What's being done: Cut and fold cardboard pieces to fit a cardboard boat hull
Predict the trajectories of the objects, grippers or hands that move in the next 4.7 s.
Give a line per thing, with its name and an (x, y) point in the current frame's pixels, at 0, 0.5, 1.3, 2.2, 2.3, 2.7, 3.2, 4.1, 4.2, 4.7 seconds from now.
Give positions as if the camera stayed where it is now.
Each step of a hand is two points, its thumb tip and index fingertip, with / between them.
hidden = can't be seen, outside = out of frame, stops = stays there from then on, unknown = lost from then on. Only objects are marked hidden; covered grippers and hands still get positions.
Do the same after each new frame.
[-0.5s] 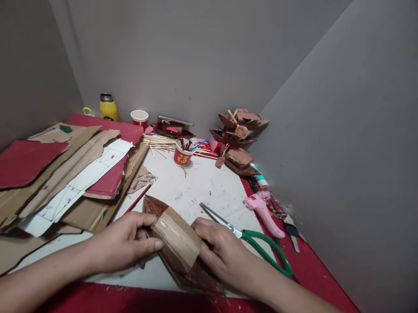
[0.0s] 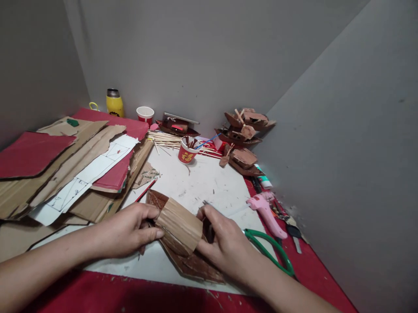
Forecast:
curved cardboard piece with red printed back: (179, 226) (179, 238) (180, 233) (182, 232) (182, 231) (181, 230) (181, 232) (182, 227) (182, 227) (183, 233)
brown cardboard boat hull: (183, 253) (182, 259) (183, 258) (182, 254) (182, 253) (182, 252) (183, 249) (183, 244) stops
left hand: (167, 235)/(170, 239) (161, 240)/(162, 245) (160, 235)/(163, 238) (172, 221)/(176, 204) (170, 218)/(176, 202) (168, 219)/(175, 207) (157, 238)/(171, 207) (162, 225)/(167, 232) (160, 225)/(163, 232) (162, 237)/(169, 231)
right hand: (196, 233)/(200, 228) (205, 243)/(202, 247) (200, 239)/(200, 246) (200, 239)/(194, 230) (197, 237)/(188, 224) (196, 235)/(194, 232) (195, 233)/(194, 236) (199, 234)/(197, 236) (200, 234)/(198, 236) (199, 235)/(200, 239)

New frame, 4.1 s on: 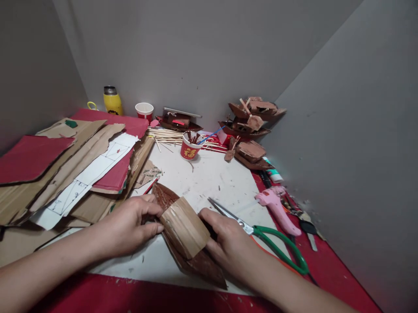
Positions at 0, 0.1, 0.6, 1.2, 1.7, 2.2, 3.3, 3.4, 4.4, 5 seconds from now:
curved cardboard piece with red printed back: (185, 227) (186, 227) (187, 234) (187, 226) (183, 223) (185, 237) (191, 266) (193, 270) outside outside
brown cardboard boat hull: (187, 245) (188, 246) (189, 247) (189, 245) (187, 240) (186, 248) (198, 298) (201, 305) outside outside
left hand: (164, 226)/(170, 233) (163, 226)/(166, 234) (165, 240)/(172, 232) (178, 222)/(176, 230) (163, 220)/(164, 231) (166, 236)/(165, 246) (170, 261)/(177, 265) (171, 260)/(181, 258) (200, 305)/(203, 245) unknown
right hand: (204, 234)/(202, 236) (206, 233)/(203, 236) (204, 235)/(206, 240) (201, 232)/(203, 239) (206, 236)/(196, 227) (187, 271)/(185, 210) (180, 296)/(184, 223) (183, 305)/(189, 224) outside/(252, 269) outside/(278, 272)

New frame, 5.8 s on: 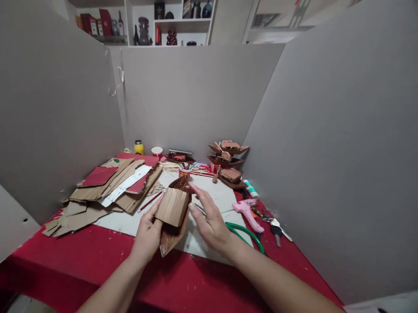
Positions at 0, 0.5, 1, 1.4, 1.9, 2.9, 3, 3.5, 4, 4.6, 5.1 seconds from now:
curved cardboard piece with red printed back: (173, 207) (171, 216) (172, 217) (178, 222) (176, 223) (170, 213) (169, 211) (172, 211) (172, 215) (170, 212) (176, 212)
brown cardboard boat hull: (174, 221) (166, 228) (167, 227) (172, 231) (168, 234) (165, 227) (164, 225) (167, 224) (168, 228) (168, 224) (175, 226)
left hand: (168, 211)/(166, 195) (169, 217)/(172, 203) (166, 218)/(174, 205) (173, 220)/(181, 207) (170, 220)/(178, 206) (163, 211)/(167, 197) (163, 210)/(166, 197) (168, 211)/(170, 196) (169, 213)/(172, 201) (164, 212)/(167, 197) (172, 224)/(171, 197)
right hand: (191, 205)/(188, 184) (192, 215)/(188, 214) (191, 226)/(188, 224) (201, 233)/(199, 236) (192, 219)/(193, 216) (186, 215)/(187, 219) (185, 213)/(186, 216) (186, 209)/(190, 215) (185, 214)/(187, 220) (182, 209)/(185, 205) (183, 209)/(180, 193)

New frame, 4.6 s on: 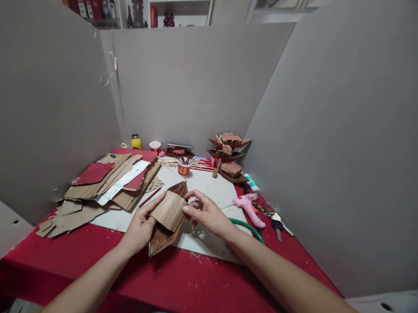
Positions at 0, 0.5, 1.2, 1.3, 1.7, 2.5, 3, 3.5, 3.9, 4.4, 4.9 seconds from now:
curved cardboard piece with red printed back: (169, 210) (175, 211) (172, 220) (171, 215) (177, 218) (173, 221) (174, 221) (173, 222) (157, 201) (153, 202) (160, 202)
brown cardboard boat hull: (167, 223) (176, 225) (173, 231) (172, 227) (179, 228) (176, 231) (177, 231) (174, 229) (161, 210) (156, 213) (161, 211)
left hand: (162, 211)/(166, 195) (171, 225)/(170, 195) (168, 201)/(181, 206) (168, 197)/(180, 204) (174, 197)/(185, 200) (168, 193)/(180, 202) (175, 200)/(178, 199) (174, 201)/(177, 200) (154, 187)/(158, 186) (152, 187)/(158, 187) (155, 186)/(166, 190)
right hand: (181, 207)/(184, 203) (183, 208)/(179, 190) (182, 215)/(182, 185) (184, 212)/(192, 177) (172, 236)/(176, 195) (169, 241)/(170, 200) (168, 242)/(175, 195) (168, 249)/(176, 195) (173, 229)/(184, 190) (169, 238)/(174, 195) (170, 236)/(178, 197)

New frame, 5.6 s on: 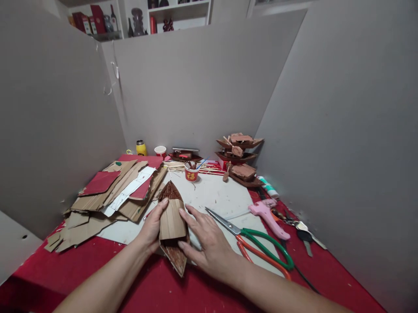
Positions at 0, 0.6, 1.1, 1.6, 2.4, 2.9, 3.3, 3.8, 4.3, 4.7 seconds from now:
curved cardboard piece with red printed back: (172, 220) (191, 206) (185, 222) (183, 236) (188, 237) (193, 234) (196, 248) (195, 237) (192, 231) (189, 233)
left hand: (168, 200)/(176, 204) (169, 200)/(175, 200) (174, 206)/(178, 200) (178, 213)/(181, 215) (179, 220)/(174, 237) (178, 217)/(180, 232) (185, 229)/(182, 243) (180, 220)/(176, 237) (178, 218)/(180, 230) (177, 214)/(182, 216)
right hand: (185, 241)/(180, 212) (201, 210)/(197, 218) (191, 221)/(195, 234) (195, 216)/(203, 234) (194, 224)/(197, 239) (196, 217)/(192, 222) (191, 225)/(186, 227) (190, 223)/(185, 214) (191, 226)/(184, 220) (190, 231)/(182, 224)

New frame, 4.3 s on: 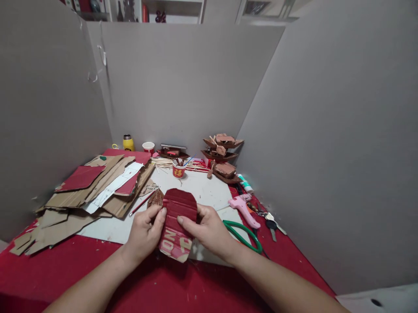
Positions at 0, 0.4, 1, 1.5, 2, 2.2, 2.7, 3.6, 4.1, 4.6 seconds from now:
curved cardboard piece with red printed back: (178, 224) (175, 226) (178, 217) (181, 223) (169, 220) (165, 212) (149, 186) (132, 180) (153, 173) (171, 177)
left hand: (165, 213)/(166, 224) (164, 209)/(168, 211) (170, 220)/(164, 226) (170, 226)/(168, 230) (159, 219)/(158, 217) (156, 211)/(154, 210) (146, 199)/(142, 194) (132, 193)/(133, 195) (163, 191)/(165, 188) (178, 193)/(179, 195)
right hand: (178, 219)/(170, 214) (176, 224)/(169, 218) (194, 210)/(180, 201) (192, 209)/(182, 199) (189, 219)/(173, 205) (186, 219)/(176, 199) (227, 233)/(231, 235) unknown

